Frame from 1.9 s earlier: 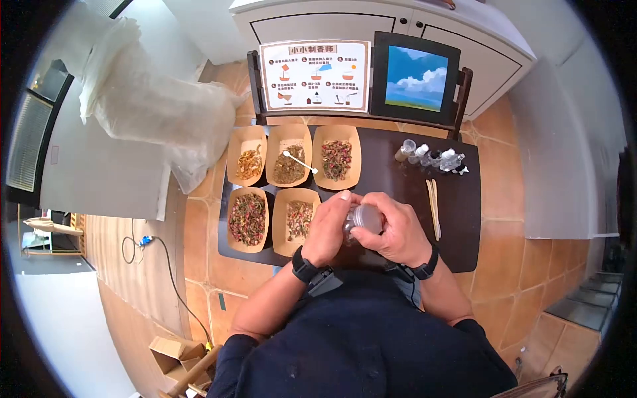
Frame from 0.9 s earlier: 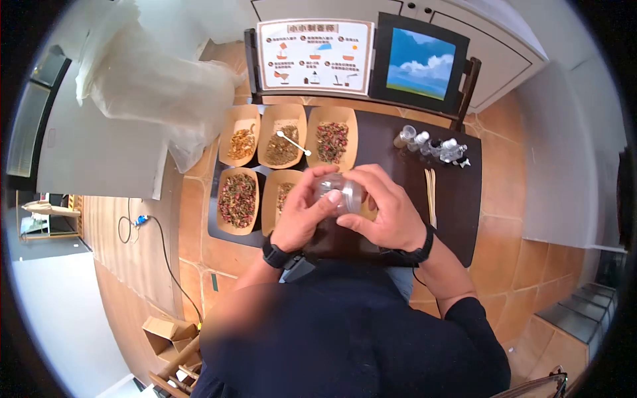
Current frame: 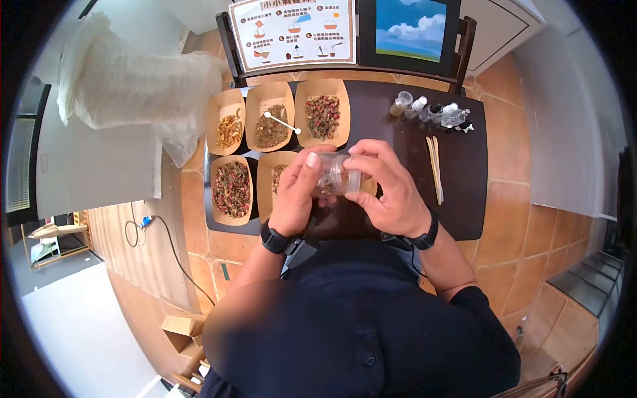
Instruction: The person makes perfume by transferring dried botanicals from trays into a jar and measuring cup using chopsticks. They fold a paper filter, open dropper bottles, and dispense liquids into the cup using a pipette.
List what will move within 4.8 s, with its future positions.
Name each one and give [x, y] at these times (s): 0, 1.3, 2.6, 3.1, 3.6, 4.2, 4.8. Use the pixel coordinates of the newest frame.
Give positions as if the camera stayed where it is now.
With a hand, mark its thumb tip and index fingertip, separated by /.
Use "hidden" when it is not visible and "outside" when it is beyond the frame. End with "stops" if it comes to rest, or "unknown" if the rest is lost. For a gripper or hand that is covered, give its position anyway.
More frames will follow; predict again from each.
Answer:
clear round plastic jar: [331, 174] [346, 174] hidden [352, 178] stops
translucent jar lid: [351, 174] [405, 154] stops
left hand: [314, 156]/[334, 150] [352, 197]/[334, 139] unknown
right hand: [347, 198]/[347, 162] [396, 163]/[411, 141] stops

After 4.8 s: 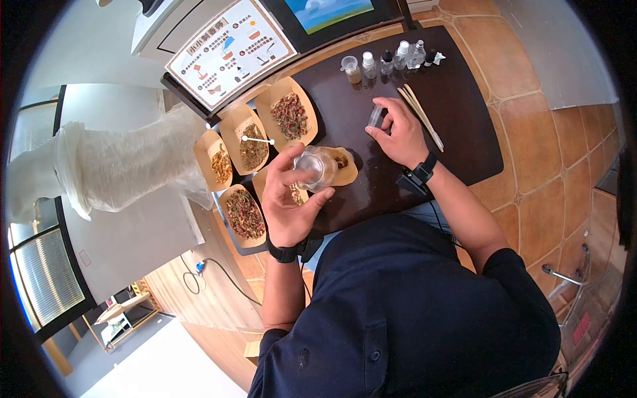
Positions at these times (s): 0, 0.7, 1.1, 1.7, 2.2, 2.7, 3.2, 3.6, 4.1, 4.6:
clear round plastic jar: [315, 168] [317, 168] [317, 170] [316, 172] [316, 172] [309, 175] [307, 178] stops
left hand: [334, 193]/[311, 167] [335, 194]/[305, 155] [333, 195]/[300, 156] [335, 196]/[301, 159] [334, 197]/[284, 149] [328, 196]/[300, 165] [329, 201]/[297, 168] [327, 200]/[290, 161] [324, 198]/[295, 171] [327, 199]/[303, 173]

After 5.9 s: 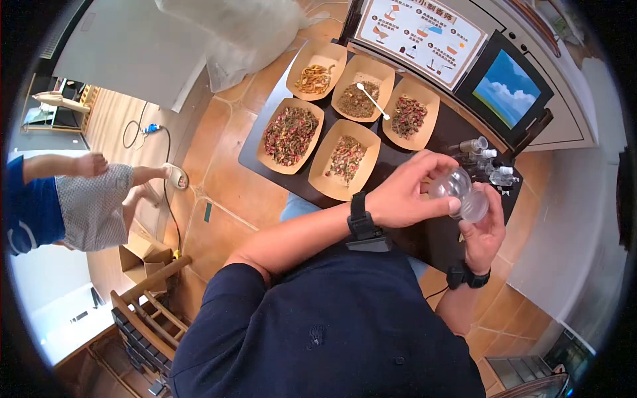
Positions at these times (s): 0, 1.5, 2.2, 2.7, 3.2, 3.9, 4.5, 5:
clear round plastic jar: [453, 188] [448, 191] [438, 182] [448, 194] [452, 208] [455, 171] [445, 148] [444, 151]
translucent jar lid: [476, 206] [465, 202] [459, 191] [464, 201] [469, 215] [458, 170] [448, 146] [448, 149]
left hand: [451, 204]/[452, 164] [452, 203]/[451, 171] [446, 208]/[446, 160] [445, 225]/[459, 171] [452, 237]/[463, 188] [398, 152]/[399, 149] [396, 157]/[399, 154] [386, 152]/[391, 148]
right hand: [464, 220]/[485, 183] [451, 212]/[461, 199] [455, 211]/[467, 181] [456, 215]/[465, 182] [459, 230]/[474, 196] [454, 168]/[467, 155] [439, 154]/[453, 135] [487, 187]/[492, 181]

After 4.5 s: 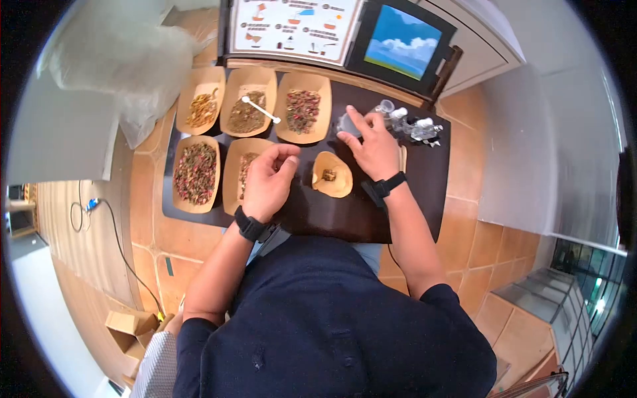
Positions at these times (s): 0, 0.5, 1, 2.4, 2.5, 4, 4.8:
wooden chopsticks (tongs): [403, 161] [403, 161] [401, 171] [385, 168] [384, 166] [381, 162] [385, 168]
clear plastic pipette: hidden hidden hidden hidden hidden [376, 173] [393, 163]
left hand: [294, 158]/[297, 153] [282, 157]/[287, 150] [221, 146]/[223, 142] [219, 150]/[220, 146] [229, 150]/[230, 146] [204, 149]/[204, 146] [210, 150]/[210, 147]
right hand: [342, 136]/[351, 111] [405, 149]/[409, 140] [404, 173]/[410, 173] [388, 181]/[392, 172] [391, 179]/[395, 169] [383, 185]/[376, 168] [393, 180]/[392, 167]

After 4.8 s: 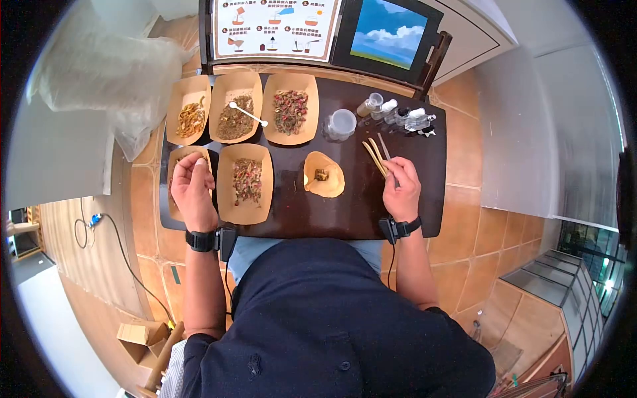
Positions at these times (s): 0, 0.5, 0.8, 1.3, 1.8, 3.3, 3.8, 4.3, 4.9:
wooden chopsticks (tongs): [378, 162] [378, 162] [378, 162] [378, 162] [379, 164] [253, 181] [243, 174] [252, 172] [249, 176]
left hand: [200, 160]/[200, 156] [198, 159]/[201, 156] [200, 159]/[202, 156] [247, 151]/[249, 144] [314, 166]/[308, 161] [156, 167]/[158, 164] [165, 166]/[170, 165] stops
right hand: [389, 174]/[386, 162] [395, 168]/[396, 153] [399, 167]/[402, 159] [394, 168]/[400, 159] [380, 179]/[386, 168] [270, 191]/[267, 181] [257, 178]/[259, 176] [268, 173]/[270, 172] [264, 180]/[265, 179]

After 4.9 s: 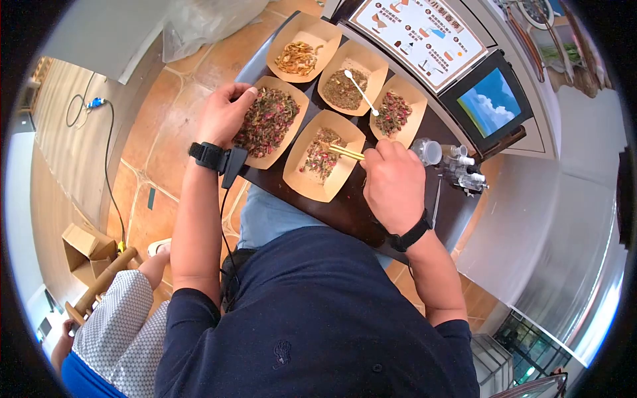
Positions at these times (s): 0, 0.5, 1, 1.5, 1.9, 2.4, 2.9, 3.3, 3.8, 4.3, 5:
wooden chopsticks (tongs): [354, 155] [347, 149] [352, 148] [358, 80] [334, 65] [373, 128] [358, 145] [356, 146] [364, 130] [346, 146] [339, 148]
right hand: [372, 169]/[372, 169] [366, 160]/[367, 158] [370, 156]/[373, 157] [374, 91]/[382, 95] [357, 75]/[360, 76] [389, 138]/[393, 134] [376, 153]/[382, 154] [379, 153]/[380, 155] [383, 136]/[386, 134] [359, 150]/[369, 151] [356, 152]/[363, 155]

